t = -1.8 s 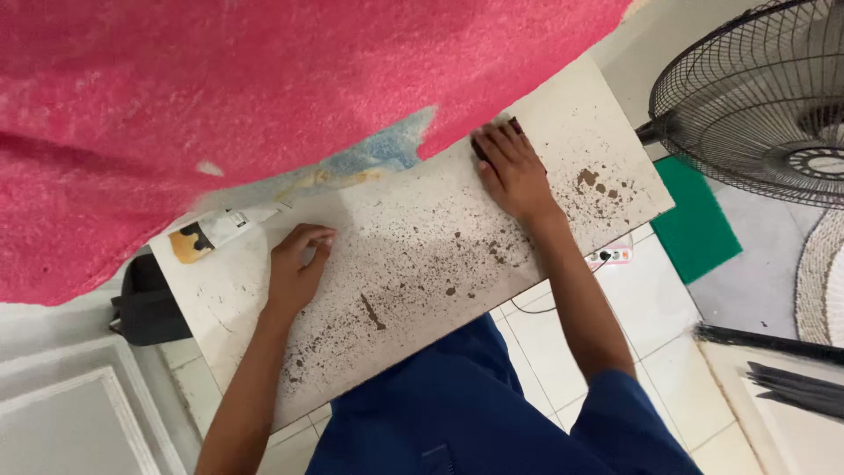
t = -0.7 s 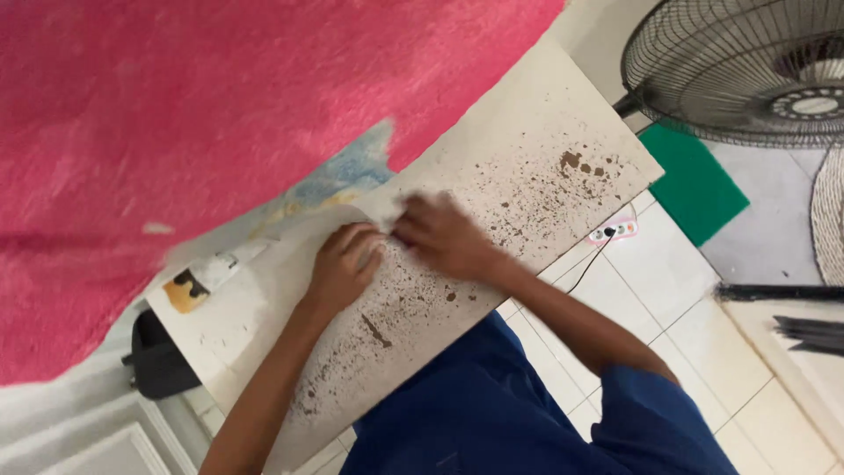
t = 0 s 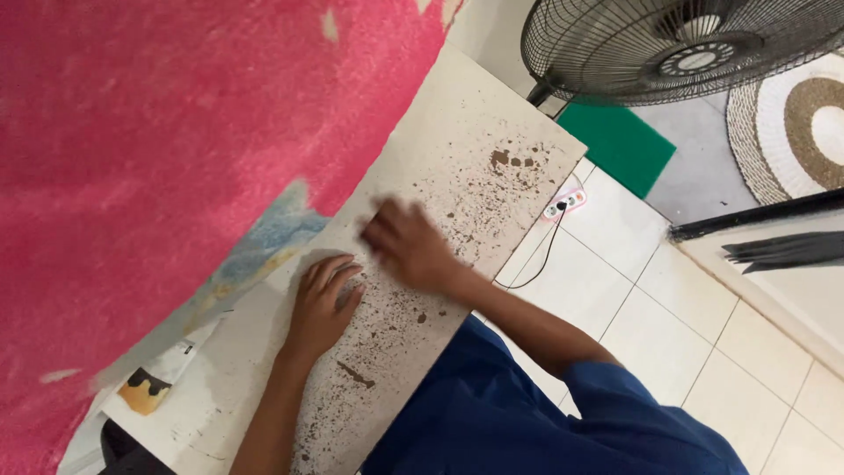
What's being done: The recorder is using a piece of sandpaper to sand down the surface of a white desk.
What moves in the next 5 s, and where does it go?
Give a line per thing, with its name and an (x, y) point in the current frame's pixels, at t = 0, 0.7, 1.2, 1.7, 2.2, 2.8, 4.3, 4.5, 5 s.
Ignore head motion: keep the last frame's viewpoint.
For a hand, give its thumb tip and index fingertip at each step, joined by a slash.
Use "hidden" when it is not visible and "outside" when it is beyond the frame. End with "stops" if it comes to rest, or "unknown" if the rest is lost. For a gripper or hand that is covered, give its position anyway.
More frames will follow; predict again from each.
dark maroon folded sanding pad: (385, 228) (515, 130) (396, 281) (549, 134) (419, 253) (561, 138) (458, 257) (494, 210) (532, 161)
left hand: (361, 289)/(358, 269) (362, 290)/(359, 271) (363, 289)/(355, 258) (364, 286)/(359, 262) (368, 289)/(359, 256) (367, 290)/(358, 257) (440, 229)/(438, 195) stops
right hand: (375, 255)/(360, 230) (491, 139)/(501, 109) (390, 310)/(372, 275) (528, 151)/(537, 119) (409, 280)/(396, 242) (537, 153)/(543, 121) (442, 279)/(444, 238) (475, 226)/(478, 196) (508, 171)/(523, 139)

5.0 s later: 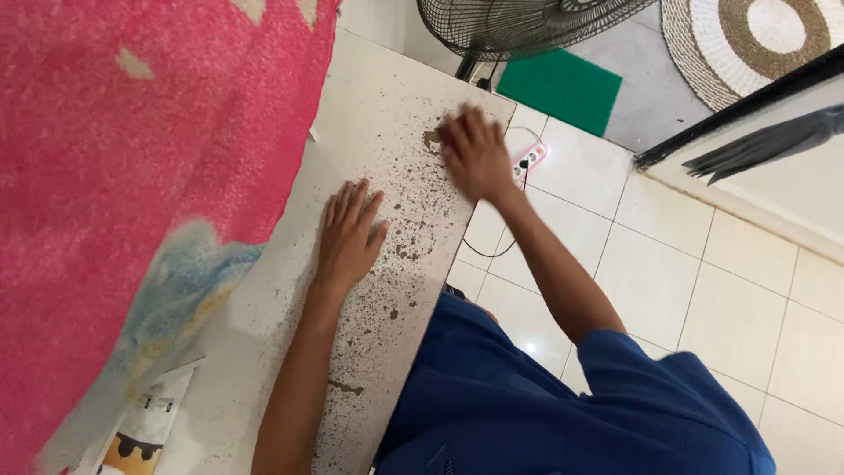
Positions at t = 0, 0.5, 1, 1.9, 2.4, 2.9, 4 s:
dark maroon folded sanding pad: (463, 132) (448, 183) (496, 89) (452, 193) (500, 97) (418, 255) (399, 221)
left hand: (387, 223)/(380, 191) (383, 221)/(378, 190) (384, 222)/(379, 191) (383, 219)/(378, 189) (385, 221)/(379, 192) (383, 218)/(377, 188) (374, 211)/(363, 185)
right hand: (442, 148)/(449, 112) (434, 204)/(431, 169) (478, 98)/(490, 65) (438, 247)/(438, 201) (468, 127)/(485, 91) (414, 320)/(401, 267) (387, 283)/(376, 230)

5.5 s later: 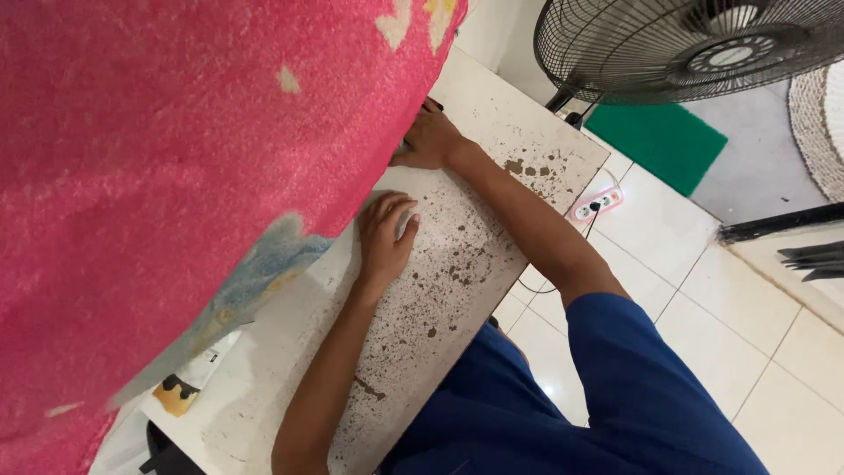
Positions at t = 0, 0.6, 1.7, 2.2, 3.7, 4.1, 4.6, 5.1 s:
dark maroon folded sanding pad: (419, 119) (455, 73) (430, 111) (434, 102) (440, 88) (451, 56) (412, 122) (419, 122)
right hand: (386, 167)/(380, 128) (419, 107)/(422, 65) (423, 92)/(414, 79) (411, 85)/(410, 68) (417, 89)/(414, 70) (427, 63)/(434, 48) (396, 126)/(383, 113) (409, 139)/(398, 134)

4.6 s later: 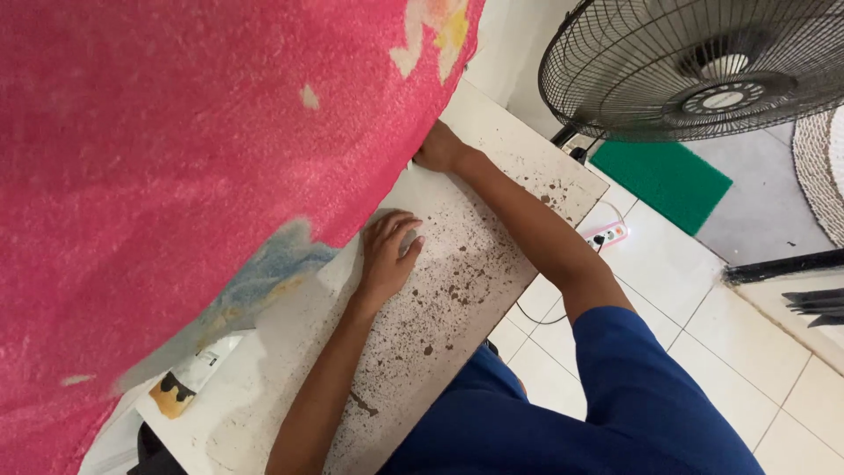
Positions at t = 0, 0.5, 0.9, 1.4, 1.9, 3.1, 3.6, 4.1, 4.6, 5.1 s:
dark maroon folded sanding pad: (422, 148) (428, 148) (421, 149) (458, 119) (468, 101) (447, 199) (449, 210) (435, 252) (464, 155) (440, 235)
left hand: (421, 240)/(419, 223) (422, 241)/(420, 224) (419, 241)/(416, 225) (417, 242)/(415, 227) (418, 244)/(415, 228) (412, 243)/(408, 230) (410, 247)/(407, 231) (406, 251)/(406, 240) (395, 242)/(393, 229) (396, 249)/(393, 235)
right hand: (407, 152)/(395, 139) (419, 164)/(408, 158) (403, 150)/(391, 132) (448, 133)/(442, 119) (457, 125)/(454, 95) (433, 200)/(435, 165) (427, 240)/(431, 202) (410, 290)/(416, 247) (428, 178)/(459, 138) (409, 271)/(434, 221)

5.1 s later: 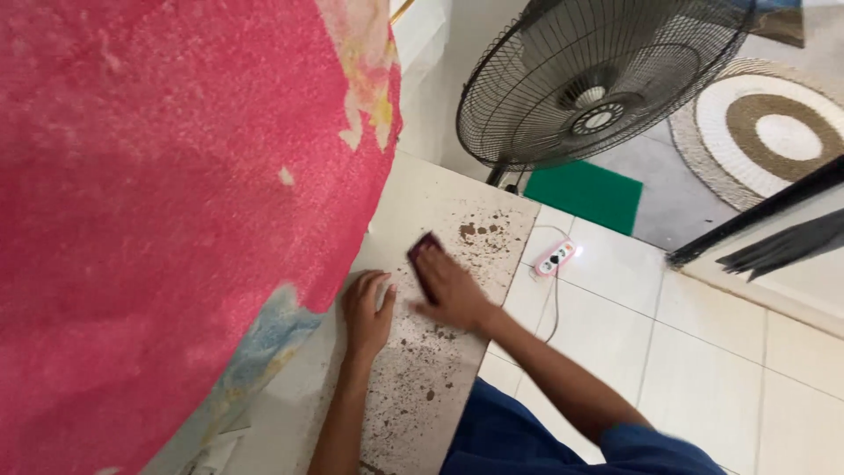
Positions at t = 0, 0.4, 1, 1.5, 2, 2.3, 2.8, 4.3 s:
dark maroon folded sanding pad: (430, 264) (433, 217) (441, 243) (424, 206) (415, 221) (398, 221) (392, 223) (461, 225)
right hand: (410, 304)/(420, 253) (408, 246)/(423, 203) (417, 275)/(431, 230) (401, 232)/(410, 194) (394, 248)/(403, 209) (383, 252)/(381, 214) (371, 262)/(374, 216) (440, 258)/(452, 216)

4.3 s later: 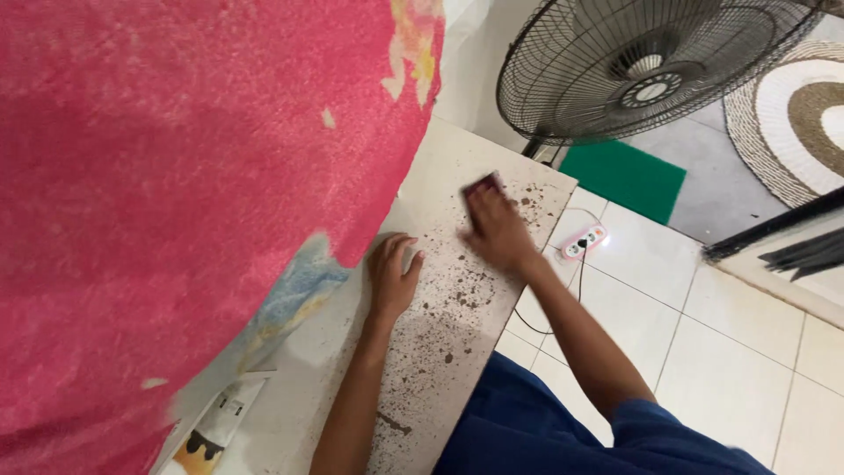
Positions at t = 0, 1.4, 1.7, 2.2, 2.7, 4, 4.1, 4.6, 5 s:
dark maroon folded sanding pad: (485, 201) (471, 273) (554, 183) (525, 226) (501, 246) (521, 194) (543, 164) (524, 203) (439, 253)
left hand: (422, 254)/(413, 240) (420, 250)/(414, 236) (423, 251)/(416, 237) (422, 248)/(416, 234) (426, 246)/(420, 232) (428, 242)/(420, 230) (428, 243)/(421, 230) (428, 243)/(420, 230) (390, 240)/(387, 229)
right hand: (460, 233)/(476, 191) (462, 319)/(454, 273) (530, 215)/(540, 177) (500, 267)/(513, 220) (490, 292)/(491, 249) (500, 228)/(508, 190) (514, 191)/(527, 156) (497, 240)/(507, 199) (433, 296)/(419, 254)

